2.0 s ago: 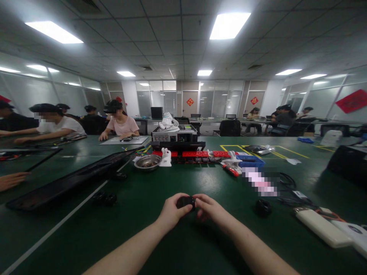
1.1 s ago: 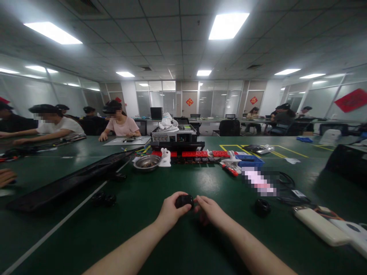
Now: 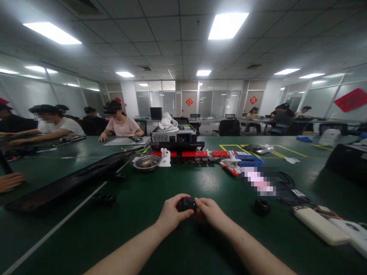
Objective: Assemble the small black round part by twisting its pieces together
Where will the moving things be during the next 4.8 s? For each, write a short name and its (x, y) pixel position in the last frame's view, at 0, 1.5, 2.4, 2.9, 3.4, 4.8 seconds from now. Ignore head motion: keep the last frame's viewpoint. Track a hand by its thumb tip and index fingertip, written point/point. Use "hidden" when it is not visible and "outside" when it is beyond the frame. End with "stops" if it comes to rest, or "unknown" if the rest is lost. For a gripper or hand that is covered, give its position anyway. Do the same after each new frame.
left hand: (192, 212)/(191, 198) (191, 203)/(189, 200) (191, 203)/(189, 201) (192, 207)/(189, 198) (188, 201)/(188, 201) (193, 211)/(191, 199)
right hand: (194, 197)/(196, 211) (193, 202)/(191, 202) (191, 209)/(188, 199) (194, 200)/(196, 211) (192, 210)/(190, 200) (195, 197)/(196, 209)

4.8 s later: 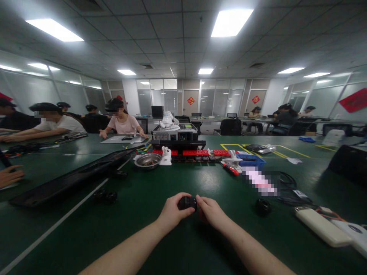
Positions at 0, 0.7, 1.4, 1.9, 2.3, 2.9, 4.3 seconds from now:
left hand: (194, 210)/(192, 198) (191, 202)/(190, 199) (193, 207)/(191, 198) (191, 203)/(190, 199) unknown
right hand: (196, 195)/(196, 208) (192, 208)/(192, 203) (193, 201)/(194, 205) (198, 196)/(196, 190) (229, 192)/(188, 209) (237, 168)/(218, 184) (197, 198)/(197, 210)

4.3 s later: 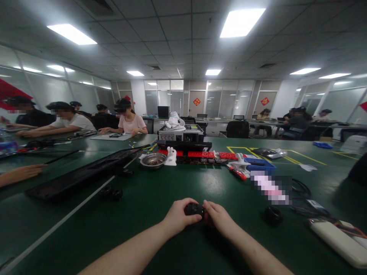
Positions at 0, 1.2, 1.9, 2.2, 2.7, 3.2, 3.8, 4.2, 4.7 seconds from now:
left hand: (201, 218)/(198, 206) (200, 217)/(199, 204) (200, 219)/(199, 204) (200, 216)/(198, 203) (201, 223)/(201, 207) (201, 221)/(200, 204) (202, 224)/(200, 208) (203, 225)/(201, 206) (202, 222)/(200, 202)
right hand: (202, 201)/(202, 214) (199, 212)/(200, 205) (200, 215)/(200, 205) (200, 209)/(201, 196) (201, 208)/(199, 211) (203, 200)/(202, 208) (200, 215)/(199, 205) (200, 207)/(202, 217) (204, 198)/(202, 211)

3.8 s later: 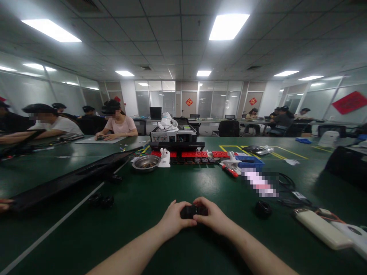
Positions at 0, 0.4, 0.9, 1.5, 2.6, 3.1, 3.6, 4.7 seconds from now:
left hand: (197, 225)/(195, 208) (198, 225)/(196, 207) (197, 222)/(195, 203) (195, 220)/(194, 204) (195, 222)/(194, 203) (195, 218)/(193, 202) (195, 219)/(193, 202) (198, 256)/(199, 211)
right hand: (195, 215)/(194, 205) (195, 207)/(197, 217) (198, 198)/(197, 211) (197, 204)/(195, 204) (197, 201)/(197, 212) (197, 215)/(192, 202) (198, 203)/(194, 202) (305, 265)/(294, 253)

